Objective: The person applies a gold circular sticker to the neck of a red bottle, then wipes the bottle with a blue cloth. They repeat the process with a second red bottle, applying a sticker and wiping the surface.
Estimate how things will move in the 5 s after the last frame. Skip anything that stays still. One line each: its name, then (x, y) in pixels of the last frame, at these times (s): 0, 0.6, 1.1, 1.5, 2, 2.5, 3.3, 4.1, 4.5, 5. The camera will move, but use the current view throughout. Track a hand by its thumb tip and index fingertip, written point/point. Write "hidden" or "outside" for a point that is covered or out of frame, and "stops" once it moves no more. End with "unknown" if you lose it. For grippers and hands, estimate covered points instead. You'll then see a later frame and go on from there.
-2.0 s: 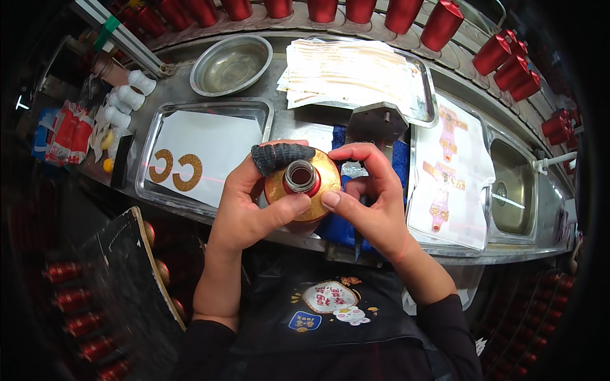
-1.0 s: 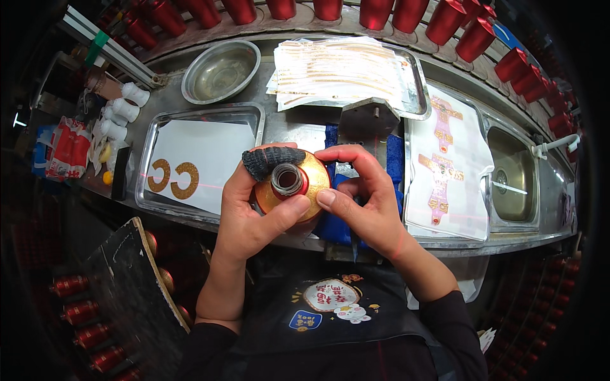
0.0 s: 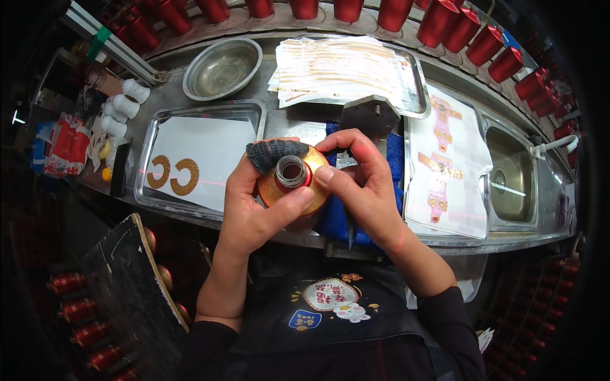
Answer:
red bottle with gold collar: (294, 188) (296, 184) (296, 186) (298, 183) (305, 182) (309, 178) (312, 173) (313, 177) (312, 179) (307, 175)
dark blue scraper: (351, 229) (375, 173) (356, 146) (363, 189) (340, 192) (319, 209) (332, 195) (321, 204) stops
left hand: (307, 193)/(295, 145) (296, 205)/(292, 143) (296, 203)/(293, 143) (305, 214)/(295, 143) (329, 202)/(294, 150) (333, 197)/(292, 148) (328, 214)/(305, 137) (332, 203)/(291, 146) (337, 219)/(301, 147) (331, 204)/(291, 138)
right hand: (318, 171)/(321, 150) (378, 147)/(371, 137) (349, 142)/(362, 117) (352, 178)/(364, 153) (344, 220)/(322, 214) (334, 220)/(315, 213) (342, 201)/(328, 194) (331, 217)/(317, 209) (332, 215)/(319, 206) (337, 212)/(322, 204)

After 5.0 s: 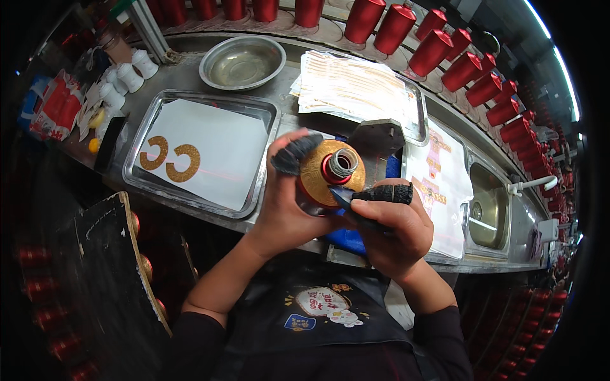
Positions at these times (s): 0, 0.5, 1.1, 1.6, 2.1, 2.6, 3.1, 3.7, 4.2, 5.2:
red bottle with gold collar: (330, 178) (324, 179) (321, 182) (315, 179) (316, 183) (317, 180) (318, 181) (323, 181) (324, 172) (325, 169)
dark blue scraper: (350, 203) (344, 205) (377, 169) (375, 141) (369, 151) (374, 160) (358, 139) (347, 106) (370, 173) (344, 190)
left hand: (346, 208)/(321, 141) (350, 204)/(314, 159) (340, 211)/(315, 155) (319, 229)/(307, 139) (322, 222)/(322, 150) (333, 219)/(319, 148) (329, 227)/(304, 133) (324, 224)/(323, 144) (341, 211)/(317, 142) (345, 198)/(307, 147)
right hand: (356, 215)/(355, 203) (349, 232)/(346, 220) (367, 164)/(375, 148) (366, 141)/(375, 127) (357, 151)/(364, 138) (363, 162)/(371, 145) (343, 137)/(346, 120) (328, 110)/(334, 97) (367, 191)/(368, 176) (352, 206)/(346, 195)

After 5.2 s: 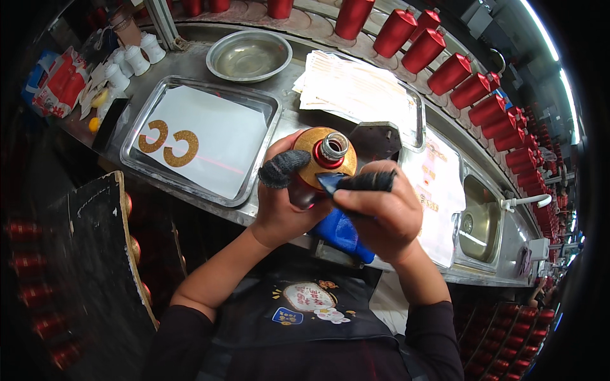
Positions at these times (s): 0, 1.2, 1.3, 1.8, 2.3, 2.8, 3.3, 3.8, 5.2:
red bottle with gold collar: (320, 166) (328, 162) (326, 163) (312, 163) (313, 156) (315, 161) (317, 159) (325, 154) (322, 158)
dark blue scraper: (337, 186) (336, 214) (366, 196) (341, 177) (344, 162) (367, 147) (336, 99) (364, 131) (390, 209)
left hand: (337, 196)/(304, 143) (341, 195)/(311, 142) (340, 197)/(310, 140) (301, 205)/(320, 143) (287, 200)/(330, 138) (305, 214)/(312, 135) (314, 215)/(308, 127) (336, 202)/(316, 133) (334, 192)/(306, 124)
right hand: (344, 203)/(339, 190) (346, 217)/(343, 204) (359, 200)/(372, 185) (355, 209)/(362, 204) (372, 192)/(361, 190) (356, 154)/(359, 136) (323, 108)/(324, 93) (360, 136)/(361, 121) (397, 200)/(396, 196)

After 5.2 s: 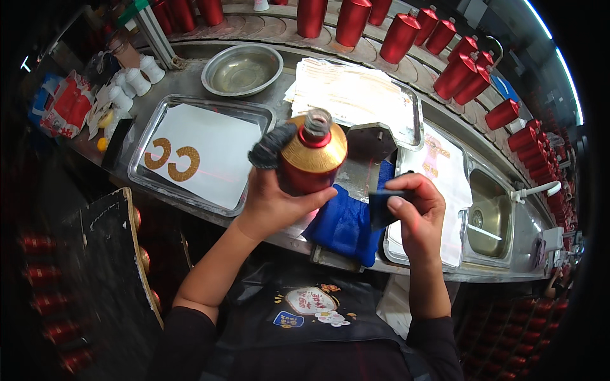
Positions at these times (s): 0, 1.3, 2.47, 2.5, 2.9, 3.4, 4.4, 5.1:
red bottle with gold collar: (311, 160) (364, 197) stops
dark blue scraper: (385, 207) hidden (437, 184) (439, 180) (445, 271) (430, 280) (402, 293) (398, 293)
thin gold sticker strip: hidden hidden hidden hidden (410, 217) (357, 246) (365, 250) (362, 250)
left hand: (329, 193)/(293, 129) (286, 98)/(265, 102) (414, 97)/(415, 81) (436, 107)/(444, 87) (387, 206)/(386, 167) (332, 238)/(326, 224) (347, 243)/(332, 185) (341, 242)/(329, 187)
right hand: (392, 198)/(391, 193) (358, 261)/(385, 206) (433, 152)/(432, 122) (435, 137)/(430, 109) (429, 229)/(429, 232) (380, 251)/(384, 255) (384, 262)/(390, 262) (383, 256)/(389, 258)

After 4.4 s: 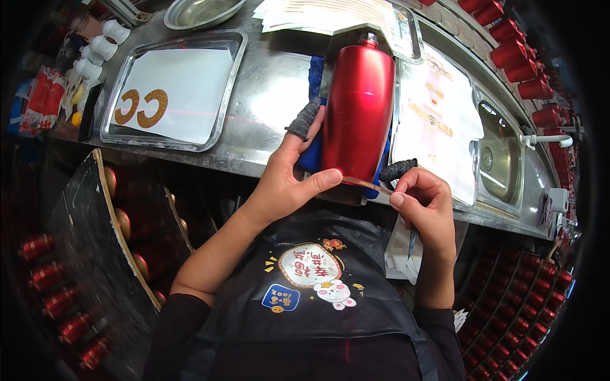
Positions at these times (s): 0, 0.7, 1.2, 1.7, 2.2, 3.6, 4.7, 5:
thin gold sticker strip: (364, 184) (361, 184) (359, 183) (357, 184) (355, 183) (351, 176) (345, 178) (350, 178)
left hand: (341, 176)/(317, 107) (333, 175)/(313, 110) (327, 170)/(310, 110) (331, 171)/(313, 113) (329, 171)/(311, 112) (321, 196)/(321, 179) (311, 193)/(309, 169) (322, 192)/(330, 174)
right hand: (389, 199)/(396, 200) (388, 192)/(395, 194) (387, 190)/(392, 195) (387, 193)/(392, 195) (383, 192)/(391, 195) (370, 182)/(377, 184) (376, 191)/(384, 193) (371, 185)/(378, 188)

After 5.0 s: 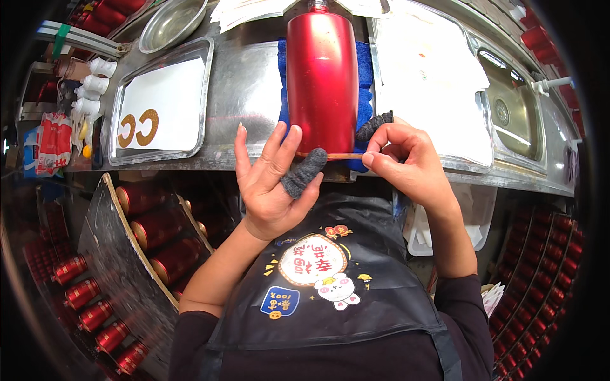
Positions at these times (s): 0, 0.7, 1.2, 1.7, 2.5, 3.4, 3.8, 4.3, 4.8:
thin gold sticker strip: (340, 156) (326, 158) (336, 157) (341, 155) (332, 159) (322, 159) (330, 159) (335, 156) (327, 160)
left hand: (315, 176)/(316, 155) (313, 165)/(295, 130) (309, 176)/(306, 156) (328, 154)/(330, 129) (301, 173)/(294, 148) (305, 171)/(285, 138) (304, 176)/(290, 148) (314, 171)/(329, 154) (308, 176)/(290, 143)

